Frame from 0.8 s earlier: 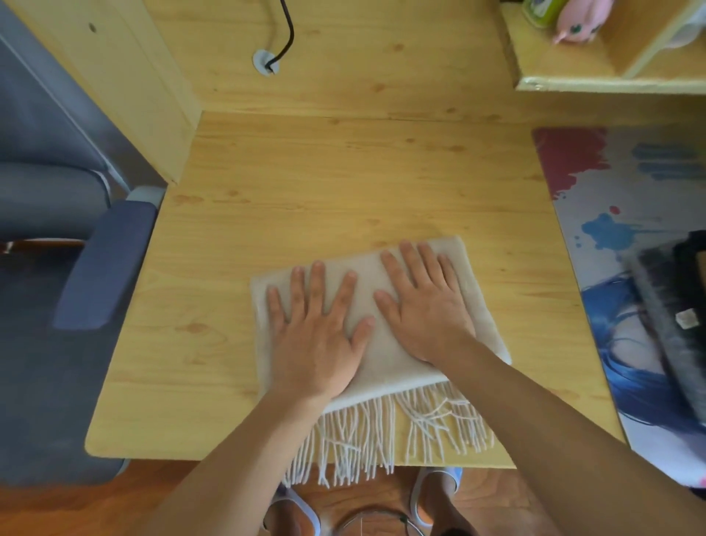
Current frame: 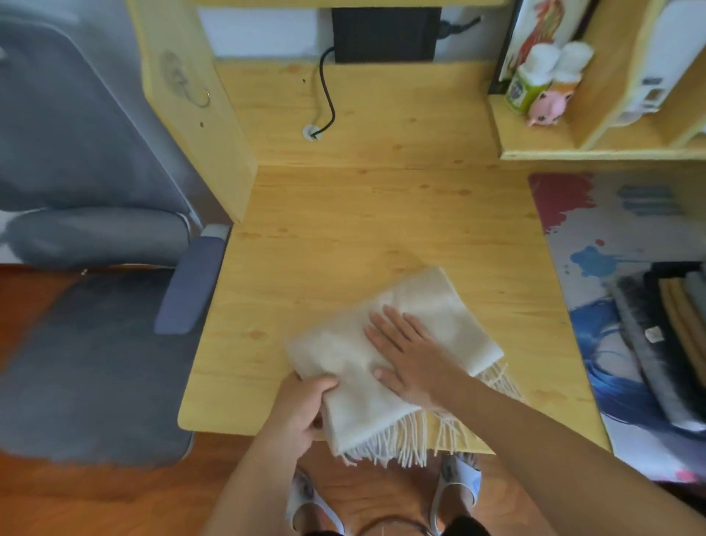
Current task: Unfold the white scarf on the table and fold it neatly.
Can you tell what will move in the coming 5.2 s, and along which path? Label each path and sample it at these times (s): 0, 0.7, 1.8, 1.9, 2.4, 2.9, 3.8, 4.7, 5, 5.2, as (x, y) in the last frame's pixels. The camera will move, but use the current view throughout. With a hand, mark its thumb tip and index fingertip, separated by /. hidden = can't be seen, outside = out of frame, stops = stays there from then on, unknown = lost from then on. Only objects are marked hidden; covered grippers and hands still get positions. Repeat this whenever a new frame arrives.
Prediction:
white fringed scarf: (392, 359) (419, 359) (440, 350) (440, 349) (441, 346) (438, 342) outside outside outside outside
left hand: (343, 380)/(336, 372) (353, 425)/(366, 416) (388, 323)/(388, 342) (386, 314)/(382, 323) (436, 338)/(434, 304) (437, 342)/(432, 304) outside outside outside outside
right hand: (374, 364)/(369, 323) (447, 486)/(416, 422) (477, 322)/(488, 331) (482, 319)/(490, 330) (473, 315)/(478, 328) (432, 326)/(431, 305) outside outside outside outside

